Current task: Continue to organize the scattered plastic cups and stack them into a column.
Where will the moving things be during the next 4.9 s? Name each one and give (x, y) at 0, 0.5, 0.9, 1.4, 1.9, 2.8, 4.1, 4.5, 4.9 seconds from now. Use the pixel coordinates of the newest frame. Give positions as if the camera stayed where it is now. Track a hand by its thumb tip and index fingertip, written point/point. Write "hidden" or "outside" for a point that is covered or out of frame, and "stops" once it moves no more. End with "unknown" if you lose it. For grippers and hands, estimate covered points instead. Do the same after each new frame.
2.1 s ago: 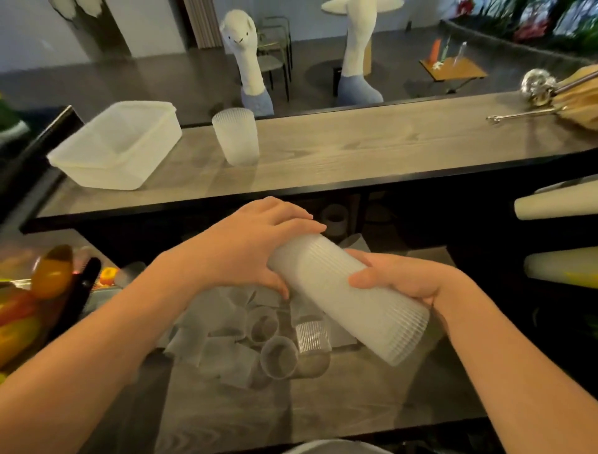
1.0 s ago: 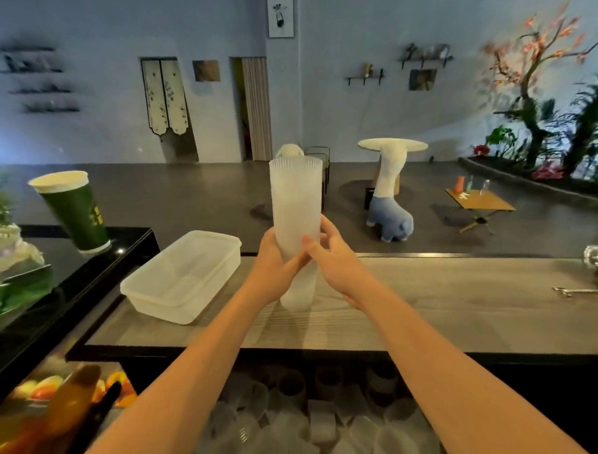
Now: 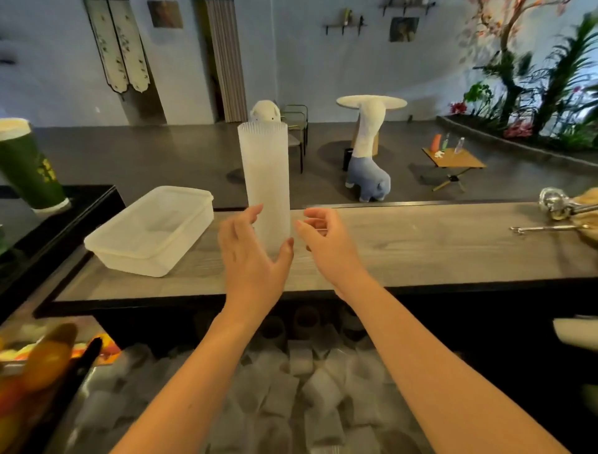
left hand: (291, 241)/(258, 207) outside/(321, 406) outside outside/(351, 450) outside outside outside outside (375, 446)/(380, 441)
right hand: (297, 219)/(302, 212) (345, 386)/(351, 385) outside outside outside outside outside outside outside/(388, 448)

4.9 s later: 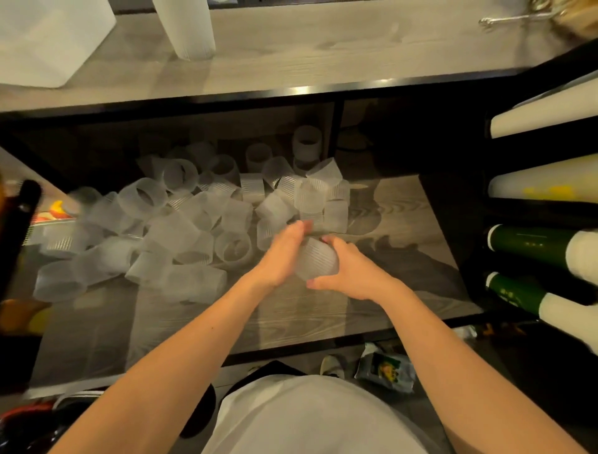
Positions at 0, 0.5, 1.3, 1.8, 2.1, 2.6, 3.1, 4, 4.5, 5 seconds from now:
stack of ribbed plastic cups: (316, 260) (319, 260) (305, 263) (295, 266) (304, 268) (302, 268) (252, 283) (263, 277) (242, 275) (229, 273)
clear ribbed plastic cup: (267, 233) (267, 233) (281, 245) hidden hidden hidden hidden hidden hidden hidden
clear ribbed plastic cup: (233, 247) (233, 247) (233, 247) (235, 246) (245, 248) (256, 257) (235, 263) hidden hidden hidden
clear ribbed plastic cup: (207, 284) (207, 284) (207, 284) (207, 284) hidden hidden hidden (231, 266) (216, 250) (222, 257)
left hand: (307, 228)/(315, 229) (277, 241)/(264, 228) (286, 252)/(275, 225) (255, 255)/(255, 248) (238, 262)/(251, 247) (253, 246)/(250, 236) (220, 252)/(238, 257) (229, 289)/(209, 253) (192, 252)/(184, 243) (199, 262)/(192, 244)
right hand: (306, 286)/(323, 235) (308, 278)/(329, 249) (293, 282)/(321, 230) (280, 280)/(300, 244) (286, 277)/(316, 246) (284, 280)/(310, 245) (244, 309)/(251, 249) (250, 295)/(267, 252) (230, 293)/(240, 250) (220, 299)/(232, 251)

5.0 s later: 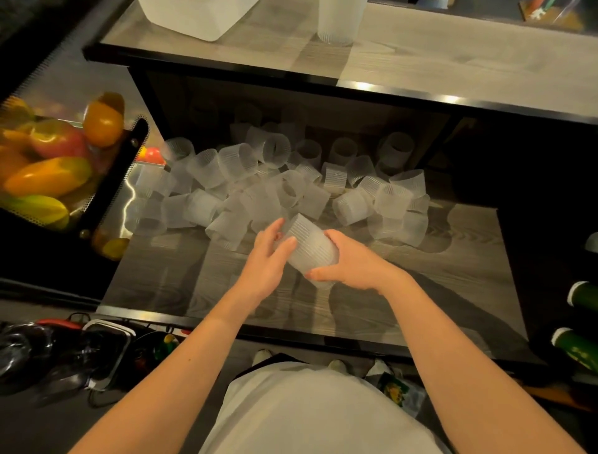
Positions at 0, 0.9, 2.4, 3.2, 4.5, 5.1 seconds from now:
stack of ribbed plastic cups: (315, 253) (294, 275) (241, 252) (251, 236) (239, 227) (237, 216)
clear ribbed plastic cup: (227, 229) (244, 264) hidden hidden hidden hidden
clear ribbed plastic cup: hidden (225, 226) (210, 233) hidden hidden hidden
clear ribbed plastic cup: (178, 211) (178, 211) (178, 211) hidden (188, 204) (219, 200)
left hand: (295, 235)/(284, 216) (221, 250)/(233, 239) (195, 231)/(203, 233) (215, 221)/(191, 198) (189, 208)/(168, 190) (221, 200)/(220, 180)
right hand: (306, 274)/(317, 233) (288, 292)/(289, 247) (233, 263)/(240, 237) (243, 246)/(253, 220) (232, 235)/(241, 211) (222, 220)/(236, 191)

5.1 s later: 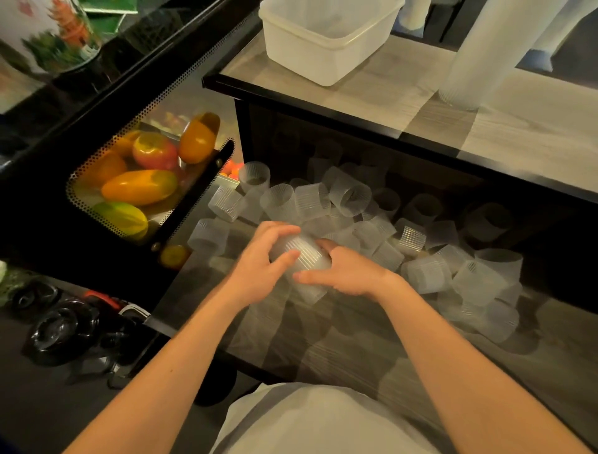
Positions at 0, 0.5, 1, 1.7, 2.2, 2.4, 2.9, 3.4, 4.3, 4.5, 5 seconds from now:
stack of ribbed plastic cups: (306, 270) (293, 272) (292, 269) (373, 257) (407, 292) (414, 295) (406, 329) (417, 324) (412, 336) (419, 329) (426, 322)
clear ribbed plastic cup: (208, 238) (211, 239) (264, 232) hidden hidden hidden hidden hidden hidden hidden hidden
clear ribbed plastic cup: hidden hidden hidden hidden (357, 283) (359, 274) (379, 303) hidden hidden hidden hidden
clear ribbed plastic cup: hidden hidden hidden hidden hidden hidden hidden (348, 277) (376, 290) (407, 304) hidden
left hand: (295, 252)/(299, 229) (232, 250)/(219, 226) (257, 230)/(260, 230) (348, 266)/(340, 223) (357, 242)/(332, 204) (356, 280)/(361, 230) (392, 308)/(395, 272) (338, 307)/(340, 277) (381, 267)/(370, 265) (415, 285)/(416, 284) (380, 237)/(370, 202)
right hand: (293, 275)/(308, 238) (287, 283)/(304, 248) (276, 265)/(299, 237) (359, 253)/(376, 244) (395, 292)/(412, 267) (403, 300)/(418, 262) (400, 360)/(402, 284) (407, 346)/(424, 285) (398, 352)/(417, 291) (395, 343)/(417, 284) (413, 334)/(438, 280)

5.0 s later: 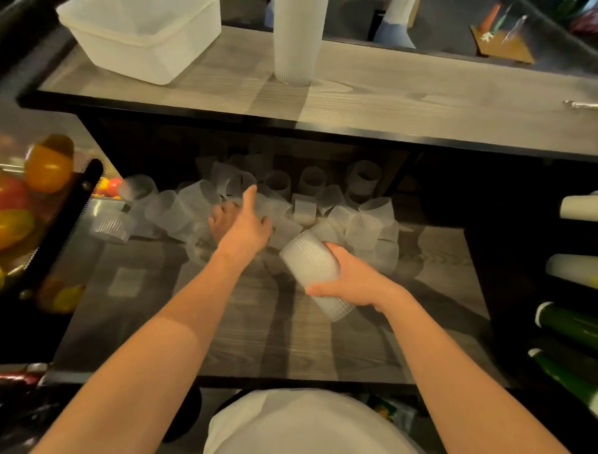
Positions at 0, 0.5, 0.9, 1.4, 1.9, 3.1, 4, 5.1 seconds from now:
stack of ribbed plastic cups: (318, 275) (359, 277) (407, 275) (421, 268) (420, 294) (416, 299) (433, 296) (427, 297)
clear ribbed plastic cup: (252, 215) (337, 233) hidden hidden hidden hidden hidden hidden
clear ribbed plastic cup: hidden hidden (367, 232) (380, 244) (392, 267) hidden hidden hidden
clear ribbed plastic cup: hidden hidden hidden hidden hidden (390, 252) (413, 262) hidden
left hand: (268, 215)/(251, 186) (331, 232)/(329, 218) (374, 227)/(365, 212) (376, 260)/(388, 218) (404, 253)/(399, 239) (390, 254)/(383, 237) (418, 244)/(402, 250) (420, 258)/(413, 249)
right hand: (305, 289)/(323, 237) (349, 291)/(362, 240) (393, 284)/(412, 247) (411, 281)/(427, 236) (414, 313)/(412, 258) (406, 317)/(416, 264) (422, 314)/(432, 263) (413, 314)/(417, 263)

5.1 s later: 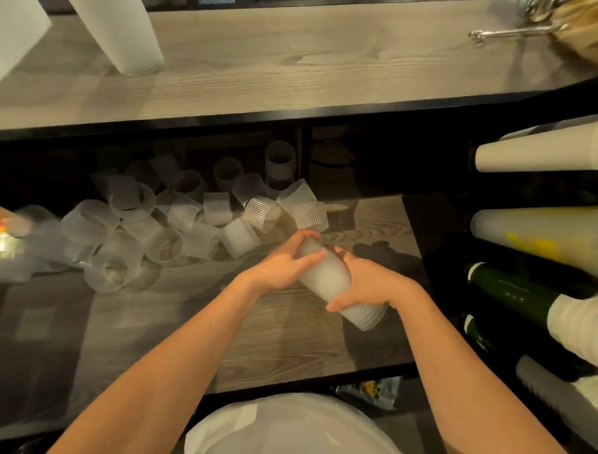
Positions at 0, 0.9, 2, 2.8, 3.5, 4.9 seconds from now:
stack of ribbed plastic cups: (341, 285) (354, 265) (364, 250) (323, 236) (329, 258) (331, 245)
clear ribbed plastic cup: (297, 198) (297, 198) (317, 200) hidden hidden hidden
clear ribbed plastic cup: (280, 160) (280, 160) (280, 160) (280, 160) (295, 217) hidden
clear ribbed plastic cup: (249, 188) (249, 188) (249, 188) (249, 188) (249, 188) (277, 188)
left hand: (322, 246)/(324, 235) (310, 199)/(314, 203) (309, 183)/(303, 186) (289, 183)/(284, 184) (306, 217)/(308, 210) (279, 198)/(275, 193)
right hand: (326, 307)/(337, 246) (336, 282)/(352, 228) (349, 263)/(381, 222) (312, 256)/(327, 209) (323, 280)/(325, 229) (318, 258)/(334, 230)

